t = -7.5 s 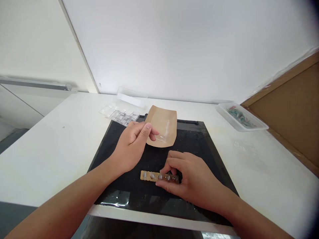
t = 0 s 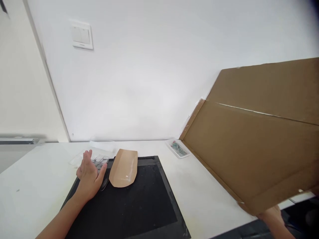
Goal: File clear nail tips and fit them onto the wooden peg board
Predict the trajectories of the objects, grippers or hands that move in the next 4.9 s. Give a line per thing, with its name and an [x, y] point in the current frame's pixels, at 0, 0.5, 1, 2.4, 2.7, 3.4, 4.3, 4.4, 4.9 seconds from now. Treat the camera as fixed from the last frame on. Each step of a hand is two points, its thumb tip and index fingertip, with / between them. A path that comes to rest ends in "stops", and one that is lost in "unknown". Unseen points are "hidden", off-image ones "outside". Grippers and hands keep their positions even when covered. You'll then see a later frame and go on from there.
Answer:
left hand: [105, 162]/[87, 149] [107, 165]/[92, 151] [110, 171]/[103, 154] [111, 173]/[115, 160] [110, 173]/[113, 160] [77, 181]/[91, 169] [99, 165]/[100, 161] [99, 165]/[100, 162] [99, 165]/[104, 159]

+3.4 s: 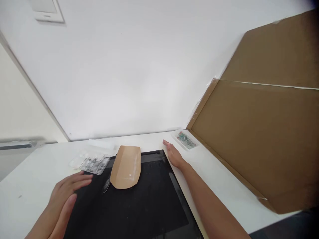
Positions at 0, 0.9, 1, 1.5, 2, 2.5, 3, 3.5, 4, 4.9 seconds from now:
left hand: [70, 192]/[86, 176] [98, 166]/[100, 162] [98, 167]/[100, 162] [98, 167]/[104, 160] [103, 171]/[103, 166] [103, 170]/[104, 167] [104, 169]/[103, 167] [104, 170]/[106, 165] [105, 170]/[104, 167] [99, 175]/[102, 172]

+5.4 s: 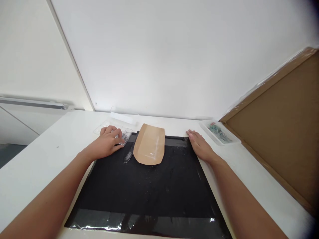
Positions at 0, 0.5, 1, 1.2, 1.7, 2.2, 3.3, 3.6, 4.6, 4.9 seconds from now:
left hand: [123, 145]/[123, 145] [122, 146]/[122, 146] [123, 146]/[123, 147] [122, 146]/[124, 142] [123, 138]/[121, 136] [117, 136]/[120, 134] [121, 139]/[122, 138] [128, 144]/[130, 143] [126, 141]/[129, 141] [125, 140]/[130, 138]

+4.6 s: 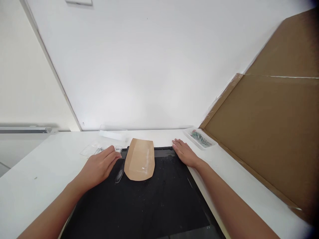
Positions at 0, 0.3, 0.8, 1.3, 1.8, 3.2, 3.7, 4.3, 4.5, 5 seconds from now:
white plastic tray of green clips: [200, 139] [200, 139] [200, 139] [198, 136] [201, 138] [196, 131] [195, 130] [195, 130] [196, 130] [200, 133]
left hand: [116, 159]/[119, 158] [115, 158]/[120, 155] [114, 155]/[121, 150] [113, 155]/[121, 149] [112, 155]/[117, 154] [113, 156]/[119, 153] [114, 157]/[119, 154] stops

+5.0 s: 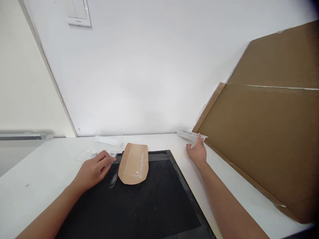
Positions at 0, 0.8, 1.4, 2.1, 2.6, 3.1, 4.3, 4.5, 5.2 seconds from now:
white plastic tray of green clips: [192, 137] [190, 139] [208, 135] [201, 136] [203, 139] [196, 141] [185, 138] stops
left hand: [109, 162]/[114, 160] [109, 162]/[114, 160] [109, 161]/[114, 159] [109, 162]/[114, 160] [109, 162]/[113, 159] [110, 162]/[115, 160] [127, 174]/[132, 175] [128, 177]/[134, 178] [129, 181]/[127, 177]
right hand: [188, 144]/[200, 134] [196, 144]/[198, 147] [211, 142]/[215, 144] [209, 142]/[212, 143] [209, 143]/[211, 146] [202, 146]/[204, 148] [137, 180]/[139, 174] [134, 185]/[136, 183] [132, 184]/[134, 178]

